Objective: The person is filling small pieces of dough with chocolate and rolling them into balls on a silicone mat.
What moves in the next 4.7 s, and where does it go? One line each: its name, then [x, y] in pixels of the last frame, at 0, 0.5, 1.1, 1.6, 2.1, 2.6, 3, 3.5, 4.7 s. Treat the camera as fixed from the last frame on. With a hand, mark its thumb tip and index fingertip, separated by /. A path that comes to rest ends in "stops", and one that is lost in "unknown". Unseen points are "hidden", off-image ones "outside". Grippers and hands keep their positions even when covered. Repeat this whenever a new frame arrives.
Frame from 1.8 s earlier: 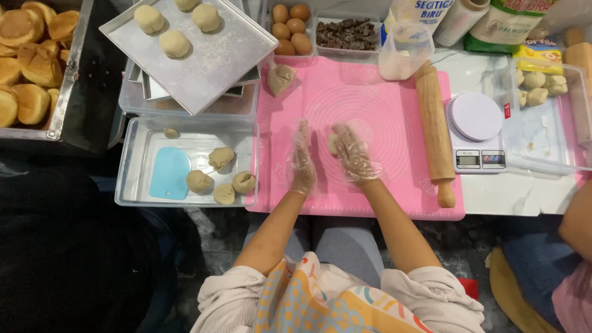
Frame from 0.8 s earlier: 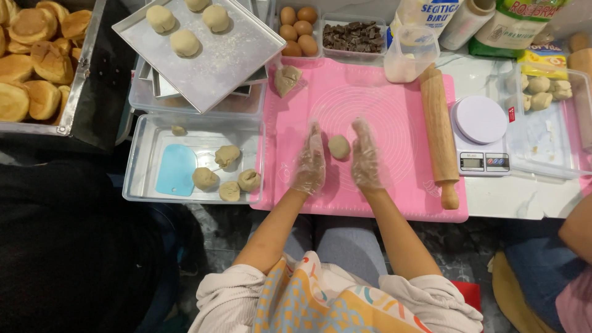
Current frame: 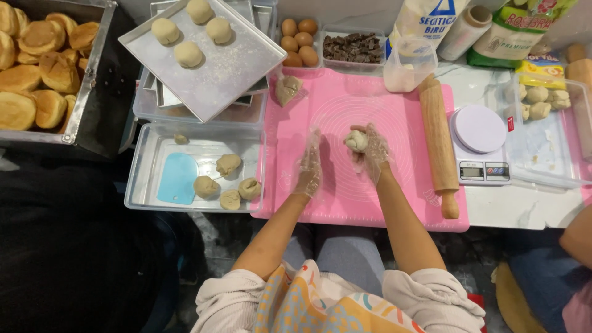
small pale dough ball: [356, 142] [320, 123] [324, 125] [331, 119] [330, 118] [328, 116] [331, 127] hidden [330, 127]
left hand: [317, 149]/[318, 132] [311, 108]/[323, 107] [322, 109]/[328, 114] [331, 109]/[336, 106] [337, 117]/[341, 116] [323, 108]/[334, 104] [335, 113]/[342, 112] [347, 121]/[350, 115] [321, 100]/[343, 105]
right hand: [370, 127]/[351, 127] [341, 117]/[342, 111] [327, 129]/[327, 118] [342, 122]/[344, 114] [334, 131]/[333, 127] [333, 128]/[335, 116] [340, 127]/[337, 115] [335, 135]/[332, 122] [335, 131]/[334, 119]

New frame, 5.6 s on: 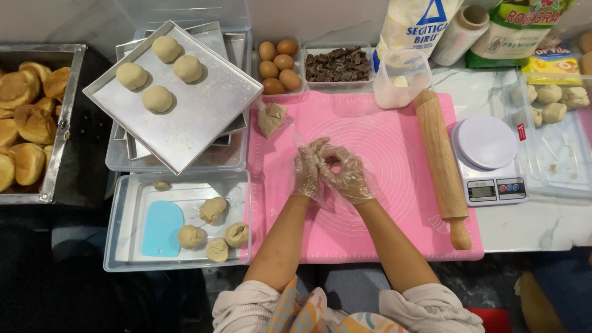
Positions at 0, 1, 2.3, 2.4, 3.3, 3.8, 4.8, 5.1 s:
left hand: [307, 140]/[332, 131] [308, 136]/[314, 136] [310, 142]/[315, 140] [312, 143]/[318, 141] [304, 138]/[320, 139] [297, 137]/[314, 135] [323, 142]/[328, 144] [318, 145]/[326, 148]

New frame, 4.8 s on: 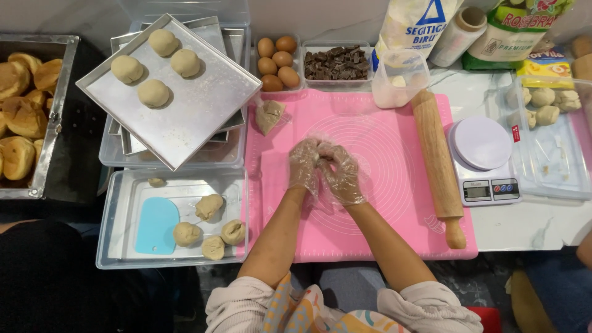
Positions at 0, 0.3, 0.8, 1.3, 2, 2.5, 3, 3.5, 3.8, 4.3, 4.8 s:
small pale dough ball: hidden hidden hidden [331, 148] [323, 165] [309, 155] [311, 151] [310, 155] [306, 158] [345, 169] [347, 170]
left hand: [322, 141]/[328, 142] [317, 143]/[325, 147] [322, 144]/[322, 142] [319, 133]/[333, 129] [323, 140]/[329, 145] [306, 135]/[313, 137] [300, 136]/[312, 131] [299, 134]/[309, 143] [290, 137]/[298, 152] [291, 136]/[303, 142] [278, 136]/[301, 138]
right hand: [316, 160]/[316, 153] [320, 159]/[318, 152] [325, 159]/[325, 154] [339, 142]/[337, 132] [329, 149]/[326, 150] [308, 167]/[315, 162] [319, 154]/[318, 146] [319, 158]/[321, 155] [307, 165]/[311, 151] [336, 178]/[341, 154] [336, 186]/[336, 161]

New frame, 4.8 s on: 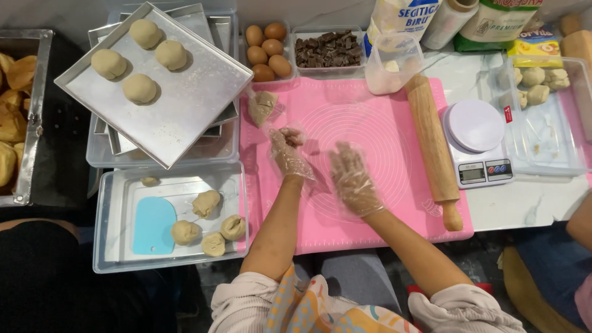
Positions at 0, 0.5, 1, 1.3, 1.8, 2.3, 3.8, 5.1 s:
left hand: [272, 128]/[295, 129] [273, 129]/[302, 132] [271, 130]/[302, 131] [271, 130]/[301, 131] [289, 124]/[306, 123] [355, 152]/[356, 149] [272, 129]/[283, 130] [271, 134]/[288, 125]
right hand: [332, 176]/[332, 151] [347, 175]/[347, 150] [308, 158]/[308, 133] [335, 146]/[340, 123] [365, 98]/[342, 90] [350, 111]/[363, 84] [322, 131]/[324, 118] [335, 132]/[347, 117]

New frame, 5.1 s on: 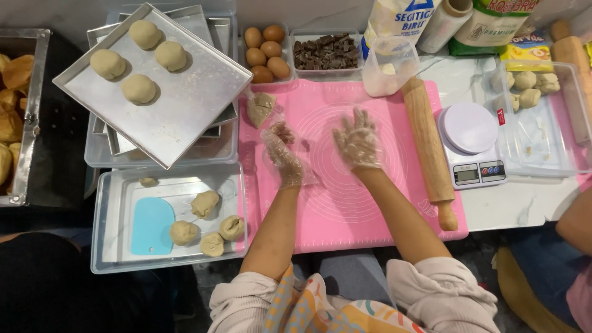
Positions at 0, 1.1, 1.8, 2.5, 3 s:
left hand: [268, 134]/[284, 125] [328, 127]/[334, 113] [283, 138]/[283, 113] [281, 129]/[279, 115] [283, 136]/[284, 114]
right hand: [331, 133]/[343, 118] [335, 115]/[317, 111] [359, 113]/[348, 107] [311, 166]/[308, 142] [347, 124]/[345, 108]

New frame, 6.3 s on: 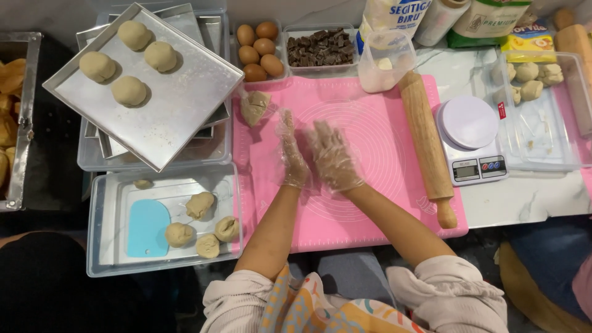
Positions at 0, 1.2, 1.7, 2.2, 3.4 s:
small pale dough ball: hidden [316, 137] [333, 137] hidden hidden
left hand: [278, 131]/[282, 111] [295, 138]/[287, 114] [293, 134]/[289, 110] [292, 135]/[296, 111] [297, 135]/[286, 122]
right hand: [311, 156]/[307, 132] [344, 112]/[333, 106] [317, 147]/[326, 130] [312, 153]/[318, 143] [301, 137]/[304, 116]

